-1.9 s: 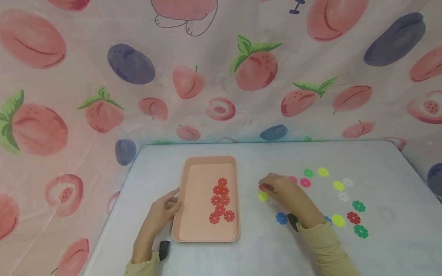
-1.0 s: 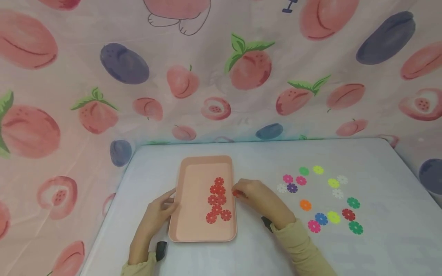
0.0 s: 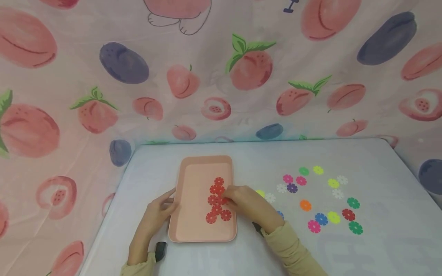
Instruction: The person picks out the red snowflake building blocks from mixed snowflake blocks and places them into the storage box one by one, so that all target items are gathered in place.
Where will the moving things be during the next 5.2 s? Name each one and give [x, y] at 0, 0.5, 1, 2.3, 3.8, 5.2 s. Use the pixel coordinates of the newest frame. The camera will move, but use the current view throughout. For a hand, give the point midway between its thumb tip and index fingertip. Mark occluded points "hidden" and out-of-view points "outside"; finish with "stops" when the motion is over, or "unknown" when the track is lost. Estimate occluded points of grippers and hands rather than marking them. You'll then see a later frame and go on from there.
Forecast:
right hand: [224, 203] [222, 205] [220, 207] [219, 206] [259, 200] [303, 201]

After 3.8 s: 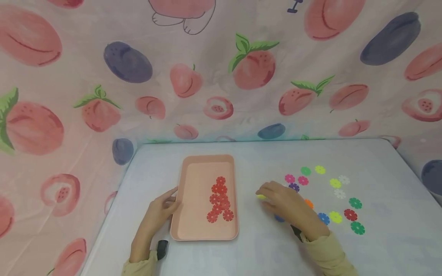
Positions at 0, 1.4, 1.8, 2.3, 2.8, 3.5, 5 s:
right hand: [261, 200] [305, 201] [314, 203] [325, 206] [335, 209] [344, 213] [347, 211]

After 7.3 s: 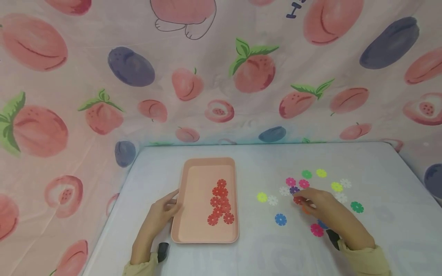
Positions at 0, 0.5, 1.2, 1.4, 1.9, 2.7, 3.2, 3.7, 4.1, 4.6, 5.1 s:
red snowflake block: [298, 199] [285, 200] [267, 202] [262, 203] [247, 205] [231, 211] [223, 218] [217, 223] stops
right hand: [297, 204] [283, 203] [266, 204] [261, 204] [246, 208] [229, 214] [222, 221] [216, 226] stops

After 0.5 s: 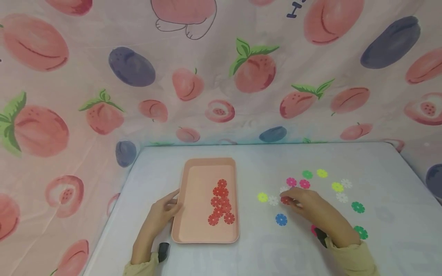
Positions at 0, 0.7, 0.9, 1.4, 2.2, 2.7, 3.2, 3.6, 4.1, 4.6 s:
red snowflake block: [285, 200] [267, 202] [262, 203] [248, 205] [231, 211] [224, 218] [218, 223] stops
right hand: [284, 203] [266, 204] [261, 204] [247, 208] [230, 214] [222, 221] [216, 226] stops

